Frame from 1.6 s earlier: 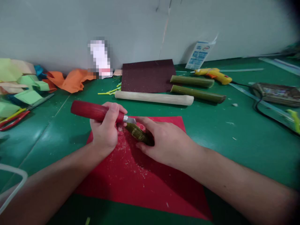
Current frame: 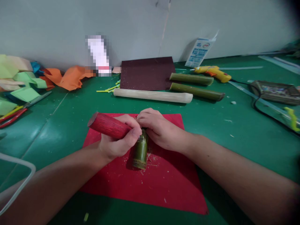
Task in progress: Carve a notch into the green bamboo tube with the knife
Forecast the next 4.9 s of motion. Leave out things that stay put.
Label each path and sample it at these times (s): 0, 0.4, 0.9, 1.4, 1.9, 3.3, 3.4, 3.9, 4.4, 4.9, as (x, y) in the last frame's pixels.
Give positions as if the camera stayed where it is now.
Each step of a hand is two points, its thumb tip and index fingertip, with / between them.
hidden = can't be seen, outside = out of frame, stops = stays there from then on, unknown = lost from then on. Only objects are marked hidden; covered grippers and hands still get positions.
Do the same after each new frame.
red-handled carving knife: (116, 129) (116, 138) (115, 143) (129, 189) (121, 186) (112, 130) (113, 131) (116, 147) (118, 142) (111, 165)
short green bamboo tube with notch: (142, 145) (142, 145) (144, 146) (143, 132) (144, 140) (141, 145) (141, 146) (143, 151) (144, 151) (140, 143)
left hand: (140, 130)/(140, 134) (144, 137)/(142, 142) (144, 145)/(144, 145) (150, 165)/(143, 166) (147, 167)/(142, 166) (138, 134)/(141, 140) (138, 135)/(141, 141) (144, 146)/(144, 151) (144, 144)/(145, 149) (141, 154)/(144, 153)

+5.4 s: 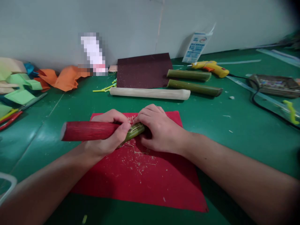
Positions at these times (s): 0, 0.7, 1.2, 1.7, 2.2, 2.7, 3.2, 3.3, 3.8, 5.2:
red-handled carving knife: (97, 131) (108, 127) (107, 134) (105, 134) (97, 130) (108, 129) (111, 125) (112, 127) (108, 136) (89, 110)
left hand: (128, 124)/(128, 128) (135, 124)/(133, 132) (137, 130)/(134, 134) (134, 127)/(130, 135) (130, 121)/(129, 130) (138, 124)/(134, 128) (140, 130)/(133, 132) (141, 128)/(134, 134) (138, 128)/(132, 141) (115, 102)/(116, 107)
right hand: (142, 135)/(136, 127) (136, 135)/(137, 128) (136, 136)/(137, 128) stops

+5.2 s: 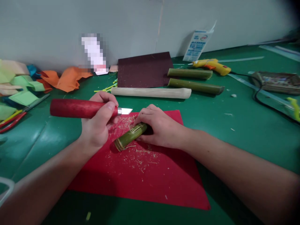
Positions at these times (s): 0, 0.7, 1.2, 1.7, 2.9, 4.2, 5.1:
red-handled carving knife: (91, 110) (122, 110) (135, 110) (132, 107) (162, 149) (120, 107) (128, 105)
short green bamboo tube with notch: (134, 133) (136, 133) (137, 134) (136, 133) (144, 123) (136, 132) (137, 131)
left hand: (117, 101)/(117, 106) (140, 117)/(137, 125) (147, 117)/(141, 121) (145, 112)/(139, 123) (151, 147)/(142, 139) (138, 111)/(133, 120) (141, 110)/(134, 120)
right hand: (138, 137)/(136, 129) (135, 138)/(137, 130) (135, 138)/(136, 129) (134, 139)/(134, 128) (139, 128)/(129, 107) (139, 136)/(137, 128) (137, 135)/(133, 127)

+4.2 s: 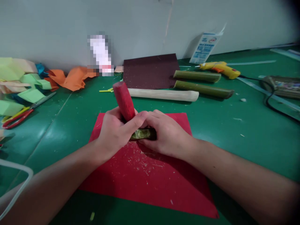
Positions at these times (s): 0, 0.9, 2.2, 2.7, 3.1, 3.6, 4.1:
red-handled carving knife: (127, 108) (135, 106) (115, 122) (115, 133) (118, 134) (120, 141) (109, 123)
left hand: (145, 113)/(139, 122) (148, 112)/(140, 121) (134, 127)/(136, 129) (134, 138)/(136, 140) (136, 137)/(139, 140) (138, 141)/(139, 143) (133, 122)/(134, 125)
right hand: (144, 137)/(142, 129) (142, 137)/(138, 129) (141, 142)/(141, 135) (142, 143)/(140, 136) (141, 142)/(141, 136) (141, 142)/(143, 137) (144, 137)/(141, 130)

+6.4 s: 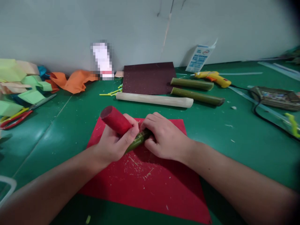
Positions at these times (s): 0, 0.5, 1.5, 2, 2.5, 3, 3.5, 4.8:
red-handled carving knife: (120, 124) (118, 137) (105, 122) (106, 125) (106, 121) (116, 122) (119, 127) (109, 129)
short green bamboo tube with notch: (137, 141) (142, 137) (136, 141) (135, 141) (138, 138) (139, 137) (142, 135) (139, 135)
left hand: (137, 129)/(138, 132) (140, 134)/(137, 142) (119, 114)/(125, 113) (121, 114)/(120, 107) (127, 114)/(125, 112) (134, 121)/(136, 125) (138, 126)/(139, 129) (135, 123)/(136, 130)
right hand: (148, 138)/(144, 135) (147, 138)/(144, 136) (148, 140)/(144, 135) (148, 139)/(145, 136) (151, 134)/(149, 131) stops

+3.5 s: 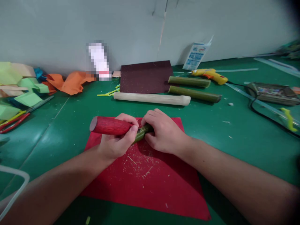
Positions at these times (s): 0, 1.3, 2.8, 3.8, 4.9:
red-handled carving knife: (116, 127) (106, 129) (108, 129) (112, 128) (113, 129)
left hand: (135, 125)/(137, 128) (132, 122)/(134, 129) (133, 121)/(134, 128) (136, 124)/(133, 133) (137, 125)/(134, 133)

